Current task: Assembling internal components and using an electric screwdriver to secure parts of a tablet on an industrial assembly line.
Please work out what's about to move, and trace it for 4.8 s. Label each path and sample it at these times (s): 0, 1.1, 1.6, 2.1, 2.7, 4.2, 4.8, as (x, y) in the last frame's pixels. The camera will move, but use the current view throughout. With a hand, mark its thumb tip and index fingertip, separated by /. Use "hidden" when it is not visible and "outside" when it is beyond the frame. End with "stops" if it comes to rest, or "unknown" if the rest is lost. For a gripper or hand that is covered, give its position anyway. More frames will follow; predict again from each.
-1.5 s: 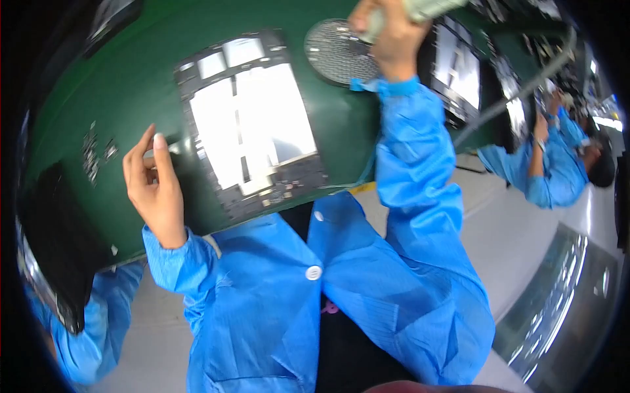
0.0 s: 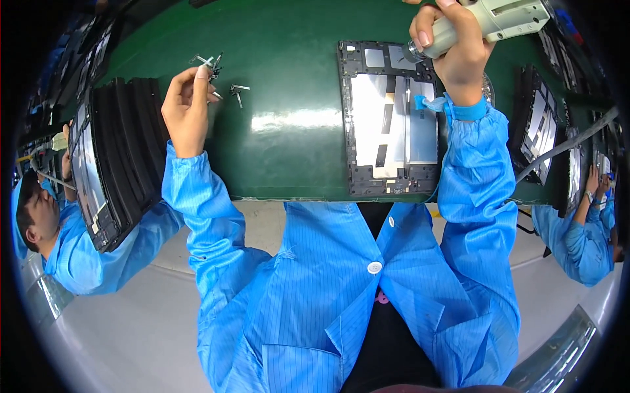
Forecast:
pale green electric screwdriver: (477, 25) (483, 27) (484, 30) (484, 31) (488, 37) (349, 21) outside
left hand: (203, 72)/(205, 66) (211, 95)/(202, 74) (216, 95)/(199, 73) (208, 98)/(204, 85) (218, 82)/(214, 77) (340, 45)/(344, 40) (342, 45)/(344, 40)
right hand: outside (444, 13)/outside (443, 15)/(424, 3) (444, 14)/(429, 2) (445, 19)/(430, 6) outside outside

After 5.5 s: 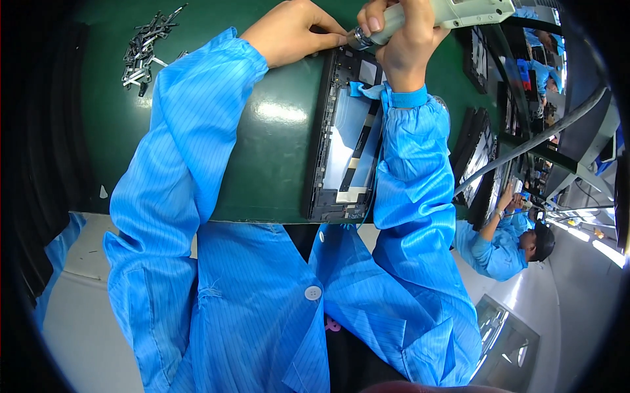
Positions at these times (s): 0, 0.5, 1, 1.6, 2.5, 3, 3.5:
pale green electric screwdriver: (428, 14) (409, 14) outside (511, 150) (494, 124) (498, 130) (499, 132)
open black tablet chassis: (348, 136) (348, 136) (343, 131) outside hidden hidden hidden
open black tablet chassis: hidden hidden hidden (525, 88) (485, 35) (348, 122) (341, 126)
left hand: (336, 41)/(336, 36) (337, 41)/(335, 36) (321, 210)/(334, 175) outside (454, 3)/outside (293, 110)/(283, 71) (167, 44)/(167, 34)
right hand: outside outside outside (501, 132)/(511, 120) (475, 109)/(485, 100) (482, 109)/(488, 96) (484, 111)/(487, 97)

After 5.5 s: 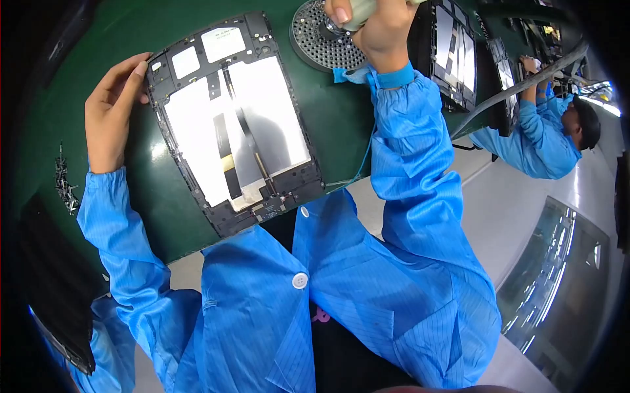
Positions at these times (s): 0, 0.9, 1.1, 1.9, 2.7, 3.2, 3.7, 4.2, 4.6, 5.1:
pale green electric screwdriver: (362, 10) (349, 18) (347, 17) outside (163, 9) (171, 2) (161, 33) (165, 20) outside (467, 4)
open black tablet chassis: (236, 123) (236, 123) (236, 123) (265, 141) (268, 141) (268, 141) (268, 141) (268, 141) (261, 114) outside
left hand: (142, 68)/(148, 57) (143, 71)/(148, 58) (144, 70)/(149, 57) (174, 77)/(181, 69) (184, 68)/(192, 58) (186, 68)/(194, 57) (185, 67)/(194, 57) (170, 84)/(165, 66) (282, 202)/(263, 169) (141, 28)/(128, 9)
right hand: outside outside outside outside (113, 15)/(117, 36) (120, 14)/(121, 28) (114, 19)/(116, 32) (113, 12)/(120, 34) outside outside

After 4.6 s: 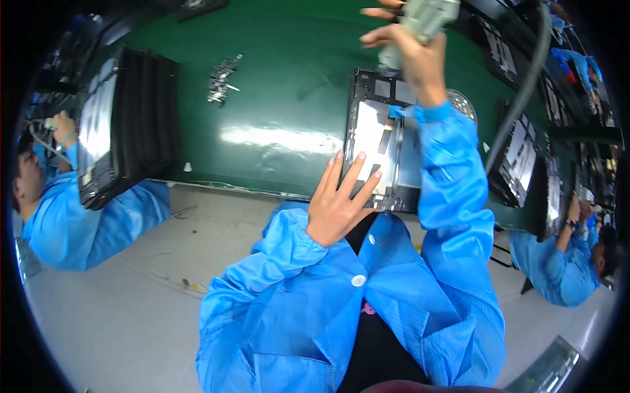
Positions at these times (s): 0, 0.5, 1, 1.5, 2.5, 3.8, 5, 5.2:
pale green electric screwdriver: (418, 25) (531, 115) (514, 107) (506, 105) (519, 115) (490, 88) (497, 92) (501, 93)
open black tablet chassis: (386, 142) (359, 2) outside stops
open black tablet chassis: hidden (505, 54) (505, 54) (477, 32) (380, 134) stops
small black button strip: hidden hidden hidden hidden hidden (434, 74) (451, 87) hidden
left hand: (369, 210)/(378, 173) (326, 34)/(323, 12) (425, 7)/outside (467, 36)/(451, 28) (304, 103)/(289, 82) (430, 76)/(427, 73) (445, 88)/(454, 82) (409, 60)/(413, 52)
right hand: (384, 20)/(380, 4) (508, 99)/(517, 80) (496, 97)/(505, 80) (490, 103)/(498, 86) (497, 101)/(501, 80) (440, 85)/(451, 57) (451, 90)/(462, 64) (453, 84)/(462, 62)

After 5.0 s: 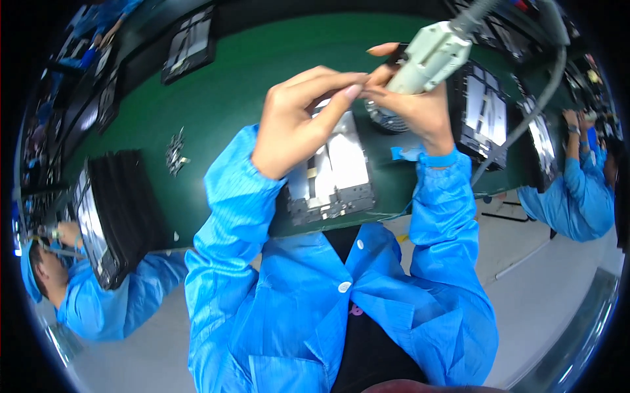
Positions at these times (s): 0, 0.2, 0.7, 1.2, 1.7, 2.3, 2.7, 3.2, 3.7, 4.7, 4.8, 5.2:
pale green electric screwdriver: (425, 64) (431, 63) (440, 62) (467, 71) (424, 87) (427, 92) (423, 93) (423, 78) (405, 96) (403, 103) stops
left hand: (355, 94)/(363, 80) (304, 82)/(310, 68) (220, 122)/(219, 118) (268, 97)/(266, 92) (268, 100)/(270, 94) (266, 109)/(269, 102) (264, 107)/(266, 102) (286, 107)/(287, 91) (342, 137)/(347, 121) (328, 139)/(331, 125) stops
right hand: (367, 89)/(372, 52) (367, 82)/(373, 47) (392, 65)/(393, 45) (451, 61)/(431, 48) (413, 53)/(402, 54) (409, 69)/(392, 76) (409, 68)/(393, 74) (434, 37)/(401, 39) (442, 32)/(398, 31) (448, 62)/(366, 78) (453, 51)/(372, 56) (444, 39)/(381, 33)

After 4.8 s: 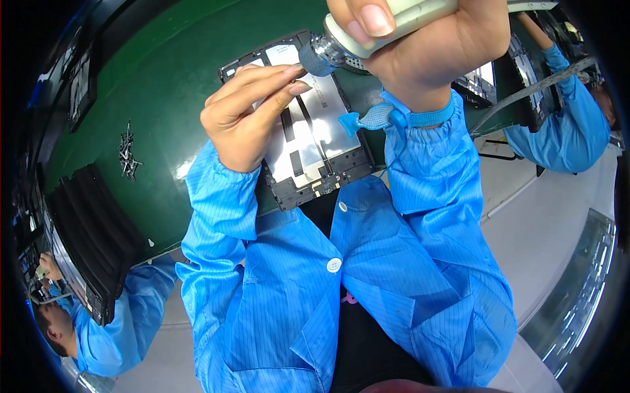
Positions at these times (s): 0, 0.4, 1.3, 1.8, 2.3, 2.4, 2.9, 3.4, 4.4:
pale green electric screwdriver: (394, 18) (389, 19) (267, 6) (207, 30) (218, 1) (218, 2) (215, 3) (219, 27) outside
open black tablet chassis: (305, 130) (305, 130) (305, 130) (305, 130) (305, 130) (305, 130) (305, 130) (305, 130) (183, 10)
left hand: (292, 90)/(292, 71) (291, 92)/(294, 72) (215, 67)/(218, 60) (224, 68)/(226, 64) (220, 66)/(224, 60) (220, 66)/(225, 60) (220, 65)/(224, 59) (228, 64)/(230, 60) (195, 57)/(182, 36)
right hand: outside outside outside (166, 17)/(169, 26) (183, 5)/(182, 22) (184, 5)/(182, 22) (181, 8)/(181, 22) (177, 18)/(186, 32) outside

